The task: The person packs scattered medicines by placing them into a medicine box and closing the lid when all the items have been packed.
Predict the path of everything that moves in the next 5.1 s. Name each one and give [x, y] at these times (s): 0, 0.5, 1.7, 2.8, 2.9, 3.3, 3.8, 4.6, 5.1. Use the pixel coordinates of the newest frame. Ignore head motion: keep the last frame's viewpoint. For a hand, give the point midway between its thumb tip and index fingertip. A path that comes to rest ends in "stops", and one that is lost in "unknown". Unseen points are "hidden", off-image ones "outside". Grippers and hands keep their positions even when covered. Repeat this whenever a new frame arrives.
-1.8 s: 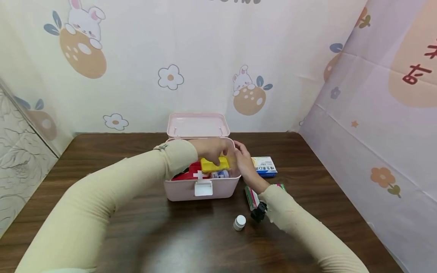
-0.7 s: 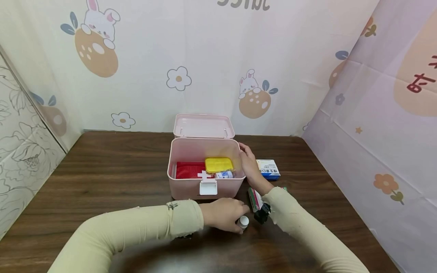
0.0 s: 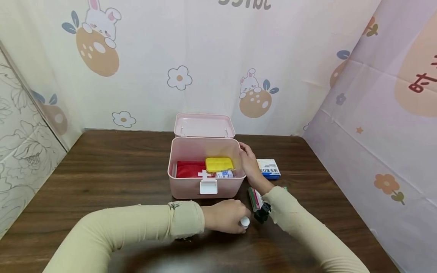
small white pill bottle: [244, 223] [241, 190] [231, 137] [233, 152] [233, 153] [234, 153] [232, 154] stops
left hand: [252, 229] [250, 198] [239, 141] [240, 154] [240, 154] [240, 153] [240, 154] [238, 144] [202, 130]

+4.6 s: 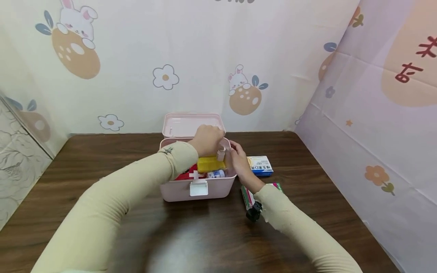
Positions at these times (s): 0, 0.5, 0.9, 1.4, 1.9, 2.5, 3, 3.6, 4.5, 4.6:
left hand: [228, 143] [189, 130] [166, 135] [166, 146] stops
right hand: [236, 145] [237, 144] [238, 145] [237, 145] [237, 145] [238, 144] [252, 161] [264, 195] [269, 194] [269, 191]

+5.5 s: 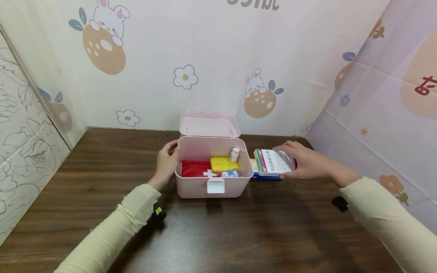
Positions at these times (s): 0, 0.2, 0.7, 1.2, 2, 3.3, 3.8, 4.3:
white, green and pink medicine carton: [275, 162] [269, 155] [242, 145] [215, 144] [200, 155] [196, 160] [196, 162] [195, 165]
right hand: [284, 164] [278, 158] [249, 148] [221, 147] [206, 156] [201, 161] [202, 164] [205, 164]

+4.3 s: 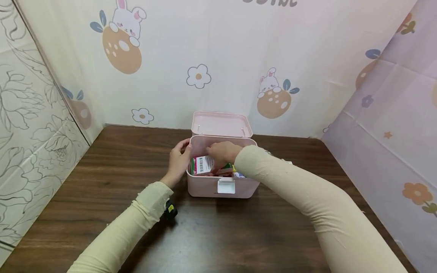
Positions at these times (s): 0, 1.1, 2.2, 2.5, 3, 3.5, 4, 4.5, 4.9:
blue and white vitamin D carton: [280, 172] [280, 172] [280, 172] [280, 172] [280, 172] [281, 171] [282, 171] [286, 165] [295, 156]
right hand: [215, 164] [222, 167] [272, 136] [279, 144] [279, 159] [278, 169] [279, 171] [285, 165] [292, 155]

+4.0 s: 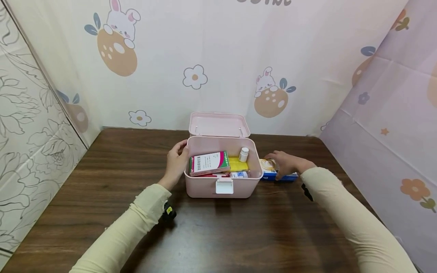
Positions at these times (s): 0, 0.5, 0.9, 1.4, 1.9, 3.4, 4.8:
blue and white vitamin D carton: [279, 170] [283, 164] [290, 154] [291, 144] [277, 139] [216, 151] [207, 160]
right hand: [277, 170] [282, 164] [290, 153] [289, 142] [274, 136] [213, 149] [207, 163]

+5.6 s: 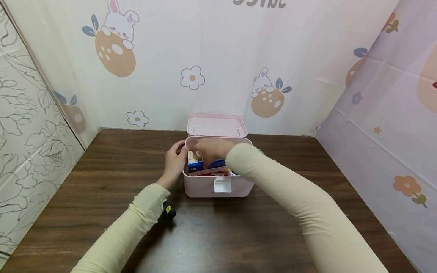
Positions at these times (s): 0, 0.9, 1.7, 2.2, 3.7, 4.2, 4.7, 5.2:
pink medicine box lid: [217, 125] [217, 125] [217, 125] [217, 126] [219, 112] [220, 111] [222, 111] [224, 114]
left hand: [192, 144] [182, 139] [186, 126] [193, 126] [193, 117] [192, 114] [191, 108] [190, 106]
right hand: [204, 163] [250, 123] [258, 122] [252, 124] [257, 116] [259, 114] [264, 109] [268, 108]

